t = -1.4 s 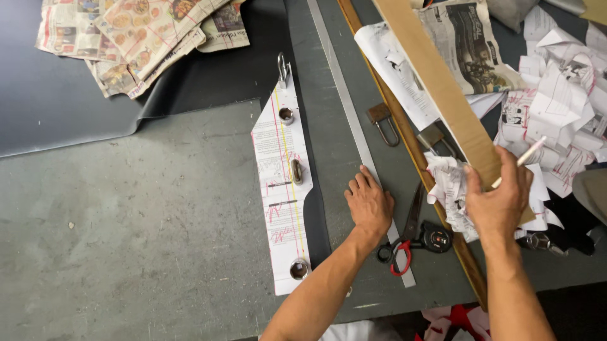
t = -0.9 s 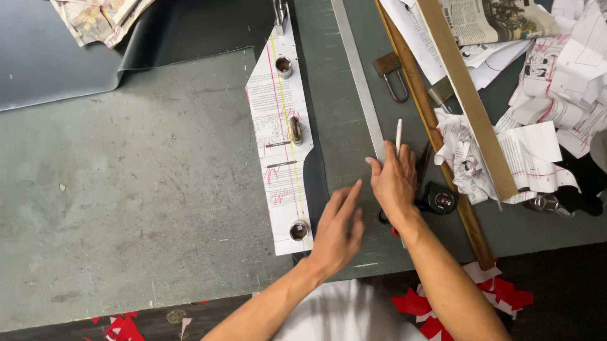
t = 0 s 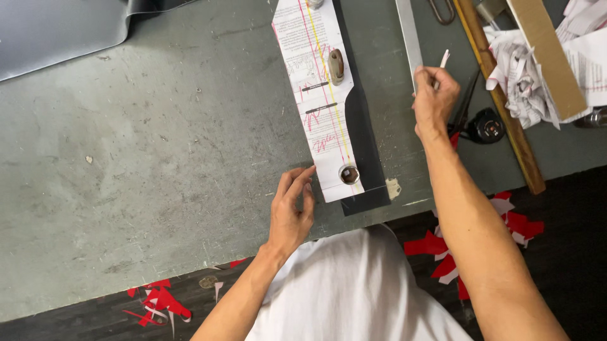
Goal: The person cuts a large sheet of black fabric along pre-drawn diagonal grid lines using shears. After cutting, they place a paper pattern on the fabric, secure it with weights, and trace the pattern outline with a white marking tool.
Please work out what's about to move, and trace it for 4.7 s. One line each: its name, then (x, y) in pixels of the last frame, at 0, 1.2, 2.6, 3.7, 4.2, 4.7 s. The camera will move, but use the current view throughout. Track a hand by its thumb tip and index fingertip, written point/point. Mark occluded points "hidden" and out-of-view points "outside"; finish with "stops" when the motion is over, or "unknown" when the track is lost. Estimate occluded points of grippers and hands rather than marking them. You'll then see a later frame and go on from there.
long metal ruler: (409, 33) (252, 180) (287, 250) (289, 251) (284, 250) (286, 248)
white marking pencil: (441, 68) (437, 163) (430, 210) (430, 210) (398, 231) (393, 232)
left hand: (308, 187)/(313, 168) (352, 210)/(351, 187) (338, 245)/(337, 227) (338, 244)/(338, 227) (350, 227)/(333, 221) (351, 226)/(330, 215)
right hand: (419, 69)/(415, 74) (412, 193)/(417, 184) (414, 222)/(410, 212) (414, 221)/(410, 212) (413, 238)/(393, 220) (404, 238)/(385, 228)

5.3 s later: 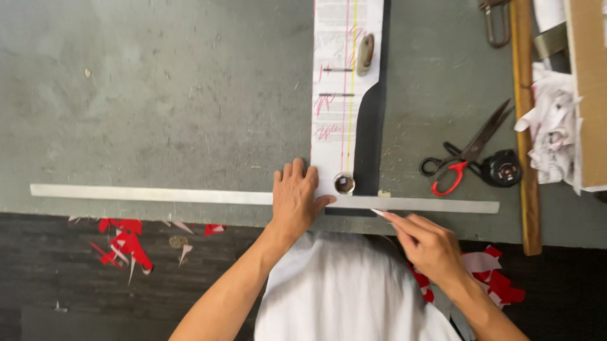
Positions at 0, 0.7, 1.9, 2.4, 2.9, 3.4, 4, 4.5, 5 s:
long metal ruler: (265, 198) (272, 215) outside outside outside outside stops
white marking pencil: (390, 218) (401, 203) outside outside outside outside outside outside outside
left hand: (331, 200)/(314, 183) (286, 220)/(271, 205) (299, 40)/(290, 12) (309, 25)/outside (317, 46)/(303, 17) (300, 63)/(294, 35) (299, 61)/(293, 35) (299, 63)/(294, 38) (301, 21)/outside
right hand: (397, 228)/(385, 211) (401, 226)/(400, 217) outside outside outside outside outside outside outside

